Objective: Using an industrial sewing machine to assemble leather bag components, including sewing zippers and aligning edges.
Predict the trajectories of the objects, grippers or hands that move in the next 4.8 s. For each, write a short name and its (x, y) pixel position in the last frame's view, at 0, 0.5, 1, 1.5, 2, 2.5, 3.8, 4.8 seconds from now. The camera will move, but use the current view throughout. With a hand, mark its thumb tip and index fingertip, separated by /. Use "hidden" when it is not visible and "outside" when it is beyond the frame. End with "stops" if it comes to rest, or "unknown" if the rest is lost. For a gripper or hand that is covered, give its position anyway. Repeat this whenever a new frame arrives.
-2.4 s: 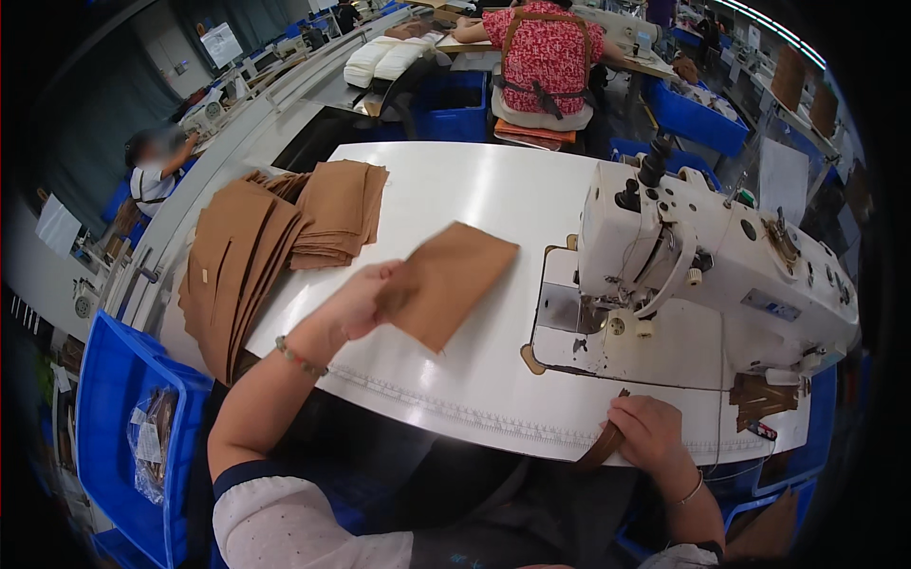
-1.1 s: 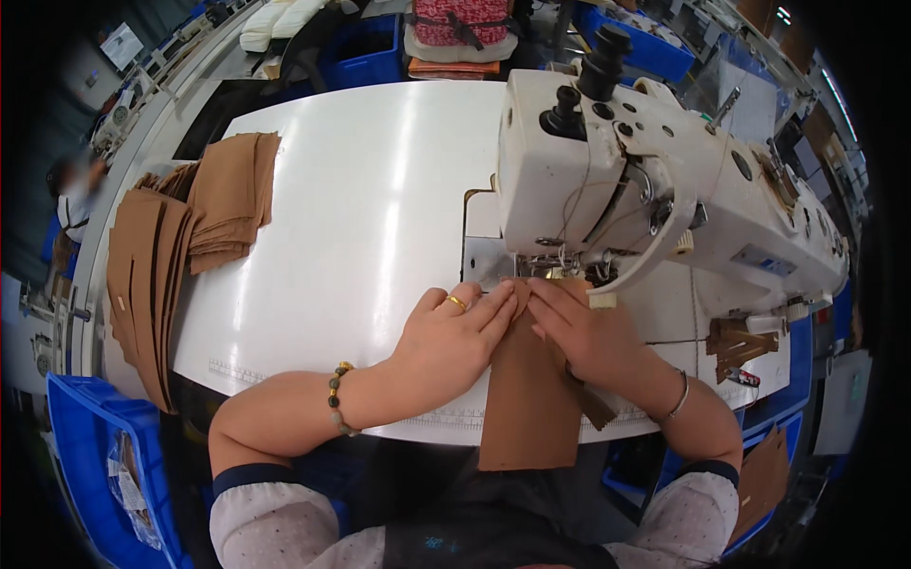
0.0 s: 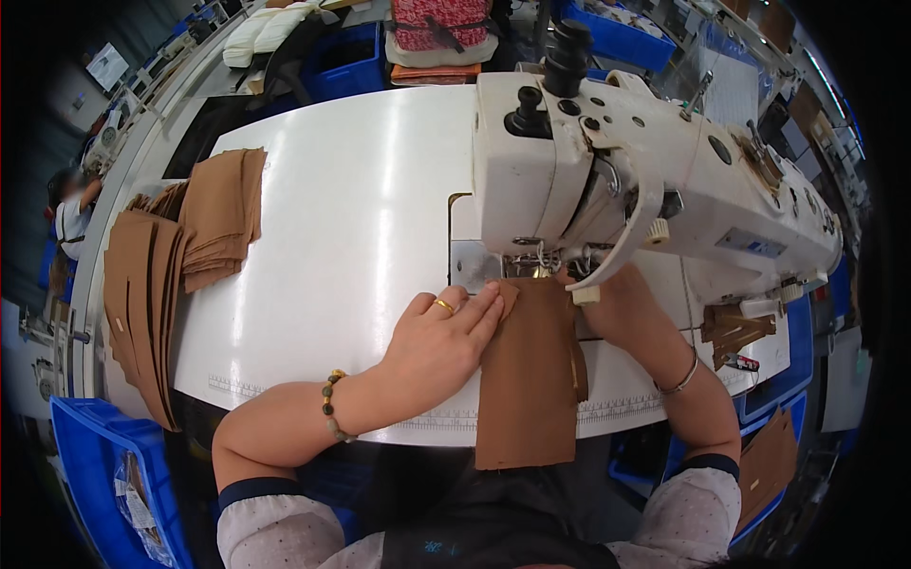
small rectangular brown fabric piece: (528, 373) (529, 371) (523, 375) (525, 379) (531, 379) (541, 364) (537, 352) (548, 365)
brown zipper with gold teeth: (578, 367) (580, 398) (556, 395) (551, 383) (525, 361) (521, 354) (518, 354) (523, 363)
left hand: (462, 340)/(496, 298) (469, 346)/(500, 296) (469, 354)/(490, 319) (488, 348)/(500, 309) (489, 349)/(503, 299) (489, 326)/(499, 281) (507, 342)/(510, 296) (490, 354)/(499, 302)
right hand: (569, 288)/(573, 289) (555, 333)/(542, 316) (537, 350)/(519, 325) (523, 331)/(499, 302) (538, 333)/(527, 312) (539, 306)/(525, 289) (514, 469)/(518, 438) (529, 331)/(516, 306)

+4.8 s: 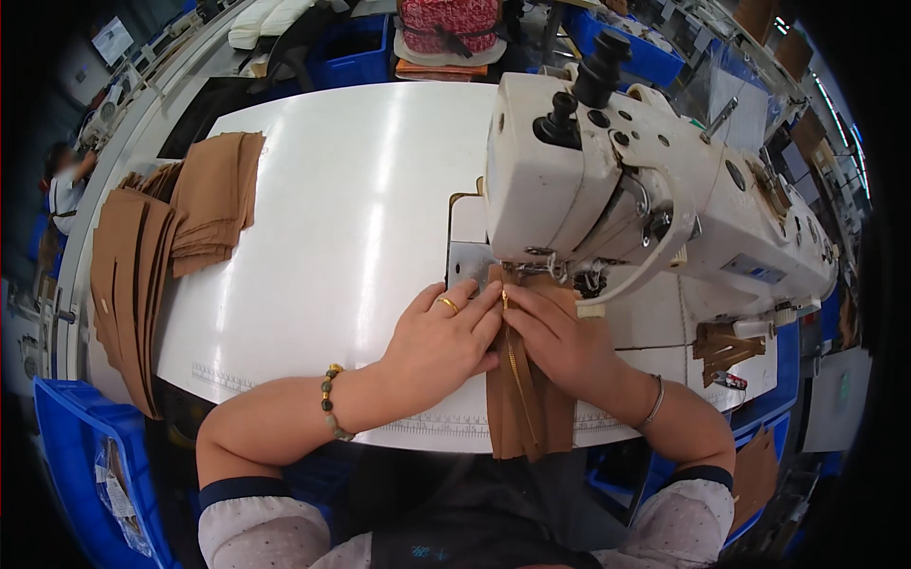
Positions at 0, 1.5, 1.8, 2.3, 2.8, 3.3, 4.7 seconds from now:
small rectangular brown fabric piece: (541, 373) (535, 384) (537, 380) (540, 378) (545, 353) (545, 350) (541, 365)
brown zipper with gold teeth: (515, 370) (513, 369) (517, 362) (522, 367) (511, 344) (511, 346) (512, 358)
left hand: (482, 359)/(495, 307) (487, 370)/(497, 305) (490, 362)/(500, 298) (488, 373)/(517, 315) (482, 415)/(508, 373) (484, 431)/(504, 400) (133, 313)/(125, 314)
right hand: (523, 337)/(512, 312) (525, 360)/(514, 313) (535, 352)/(520, 305) (535, 356)/(525, 308) (509, 456)/(505, 446) (513, 449)/(505, 444) (511, 388)/(514, 306)

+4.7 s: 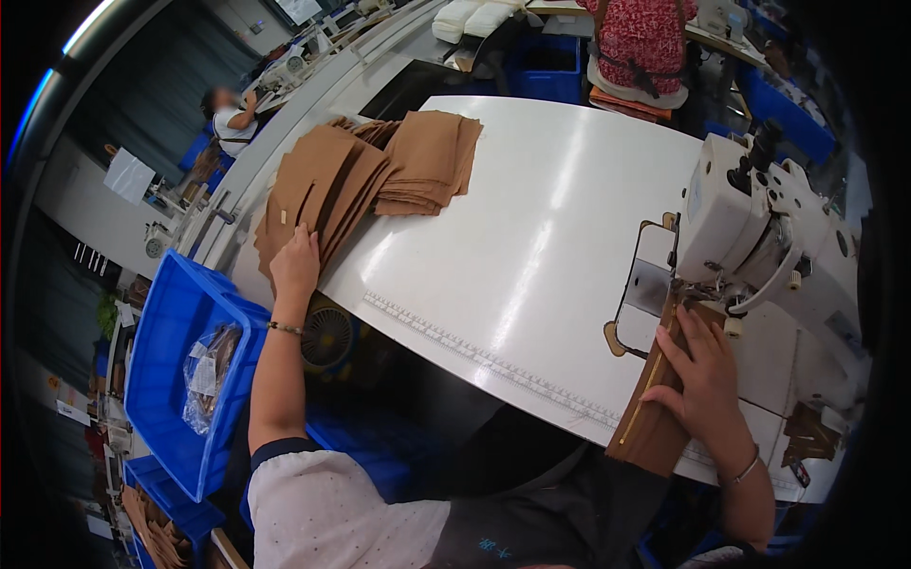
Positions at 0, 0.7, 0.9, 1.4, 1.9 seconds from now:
small rectangular brown fabric piece: (669, 391) (661, 399) (660, 449) hidden hidden
brown zipper with gold teeth: (649, 377) (642, 381) (640, 388) (628, 406) (626, 405)
large brown leather panel with slot: (303, 196) (535, 369) (601, 417) (597, 423) (594, 415)
left hand: (313, 232)/(302, 230) (544, 398)/(587, 358) (637, 448)/(671, 409) (635, 378)/(661, 323) (629, 351)/(664, 312)
right hand: (638, 404)/(666, 332) (631, 404)/(659, 334) (647, 388)/(657, 331) stops

